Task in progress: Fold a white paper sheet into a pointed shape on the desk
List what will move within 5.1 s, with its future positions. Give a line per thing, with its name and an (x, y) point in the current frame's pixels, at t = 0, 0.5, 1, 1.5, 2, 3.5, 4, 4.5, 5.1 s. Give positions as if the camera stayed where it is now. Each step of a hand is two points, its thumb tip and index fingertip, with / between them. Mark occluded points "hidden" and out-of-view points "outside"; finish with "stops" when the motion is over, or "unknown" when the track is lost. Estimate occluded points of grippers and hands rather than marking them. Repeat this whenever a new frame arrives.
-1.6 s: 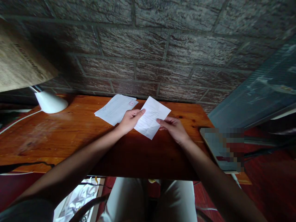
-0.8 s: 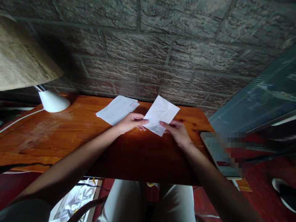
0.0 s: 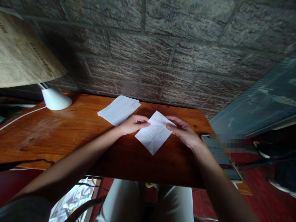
white paper sheet: (155, 132) (152, 136) (154, 134) (152, 135) (150, 138) (151, 136) (150, 136) (149, 138) (149, 139)
left hand: (152, 125)/(152, 127) (149, 125)/(152, 123) (149, 124)/(152, 121) (149, 125)/(152, 122) (151, 124)/(152, 124) (151, 124)/(152, 126) (151, 122)/(149, 126) (152, 126)/(147, 132) (153, 127)/(147, 132)
right hand: (166, 127)/(164, 118) (163, 131)/(160, 129) (162, 127)/(158, 122) (162, 128)/(158, 126) (162, 131)/(155, 128) (158, 131)/(156, 124) (156, 133)/(155, 126) stops

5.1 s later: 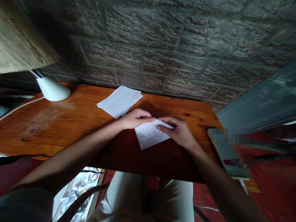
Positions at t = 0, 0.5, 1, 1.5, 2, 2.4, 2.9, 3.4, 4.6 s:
white paper sheet: (151, 133) (152, 133) (151, 136) (153, 135) (152, 132) (152, 132) (160, 125) (163, 122) (159, 112)
left hand: (155, 120)/(149, 125) (155, 120)/(149, 125) (155, 126)/(151, 129) (156, 125)/(152, 128) (154, 123)/(152, 126) (155, 124)/(153, 125) (157, 118)/(151, 123) (154, 113)/(154, 118) (153, 112)/(153, 112)
right hand: (158, 128)/(157, 120) (158, 129)/(157, 120) (156, 131)/(155, 124) (164, 127)/(160, 130) (166, 124)/(162, 128) (166, 120)/(164, 123) (162, 119)/(161, 115) (165, 118)/(163, 116) (154, 131)/(158, 114)

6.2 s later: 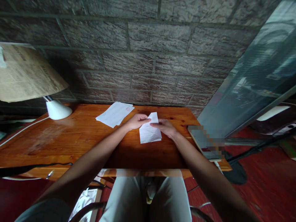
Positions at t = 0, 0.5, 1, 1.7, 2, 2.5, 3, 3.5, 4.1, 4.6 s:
white paper sheet: (150, 129) (152, 127) (147, 115) (151, 113) (149, 112) (150, 112) (155, 111) (155, 121) (147, 125) (148, 127)
left hand: (152, 120)/(147, 124) (148, 125)/(149, 121) (144, 118)/(143, 111) (145, 118)/(145, 111) (144, 119)/(145, 111) (144, 120)/(146, 114) (149, 119)/(151, 113) (150, 122)/(150, 114) (150, 116)/(148, 116) (150, 115)/(151, 117)
right hand: (151, 124)/(150, 123) (154, 121)/(153, 116) (153, 130)/(150, 118) (153, 123)/(151, 120) (153, 123)/(152, 116) (147, 126)/(144, 123) (154, 117)/(154, 118) (153, 117)/(161, 104) (149, 125)/(151, 127) (148, 124)/(149, 128)

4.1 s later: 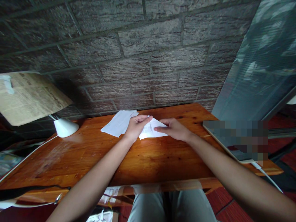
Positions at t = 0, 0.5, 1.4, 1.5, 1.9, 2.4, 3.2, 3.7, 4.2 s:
white paper sheet: (153, 128) (154, 131) (157, 129) (157, 129) (158, 129) (158, 129) (160, 127) stops
left hand: (154, 117)/(152, 118) (153, 116)/(156, 119) (155, 117)/(153, 123) (155, 117)/(153, 124) (155, 119)/(155, 125) (153, 117)/(151, 129) (154, 122)/(152, 131) (154, 122)/(149, 132) (154, 125)/(154, 129)
right hand: (154, 128)/(158, 130) (153, 126)/(156, 132) (155, 123)/(156, 124) (156, 122)/(155, 122) (157, 119)/(157, 121) (156, 122)/(158, 126) (158, 119)/(158, 123) stops

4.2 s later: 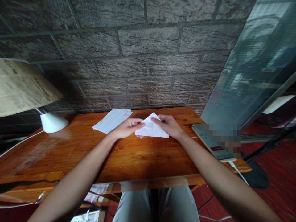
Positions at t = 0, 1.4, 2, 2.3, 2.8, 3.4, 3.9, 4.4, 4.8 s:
white paper sheet: (152, 127) (149, 123) (149, 122) (149, 121) (150, 135) (149, 120) (150, 124) (144, 126) (147, 125)
left hand: (147, 125)/(147, 128) (142, 113)/(145, 117) (136, 109)/(136, 122) (134, 108)/(134, 121) (146, 126)/(149, 124) (141, 117)/(141, 115) (138, 118)/(140, 117) (141, 116)/(141, 111) (143, 120)/(146, 123)
right hand: (151, 119)/(152, 124) (156, 111)/(156, 121) (160, 108)/(165, 121) (162, 108)/(168, 120) (154, 116)/(163, 124) (153, 122)/(152, 118) (157, 118)/(155, 120) (151, 124)/(148, 121) (150, 124)/(149, 126)

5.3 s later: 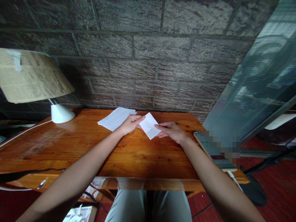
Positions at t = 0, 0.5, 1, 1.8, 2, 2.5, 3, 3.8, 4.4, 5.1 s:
white paper sheet: (150, 126) (147, 125) (143, 128) (147, 127) (147, 128) (148, 128) (149, 131) (151, 137) (150, 134) (147, 136)
left hand: (146, 117)/(149, 122) (145, 117)/(147, 117) (139, 115)/(138, 119) (142, 117)/(146, 112) (142, 116)/(146, 112) (141, 117)/(146, 113) (144, 123)/(147, 119) (149, 130)/(149, 130) (146, 128)/(148, 127) (146, 123)/(148, 125)

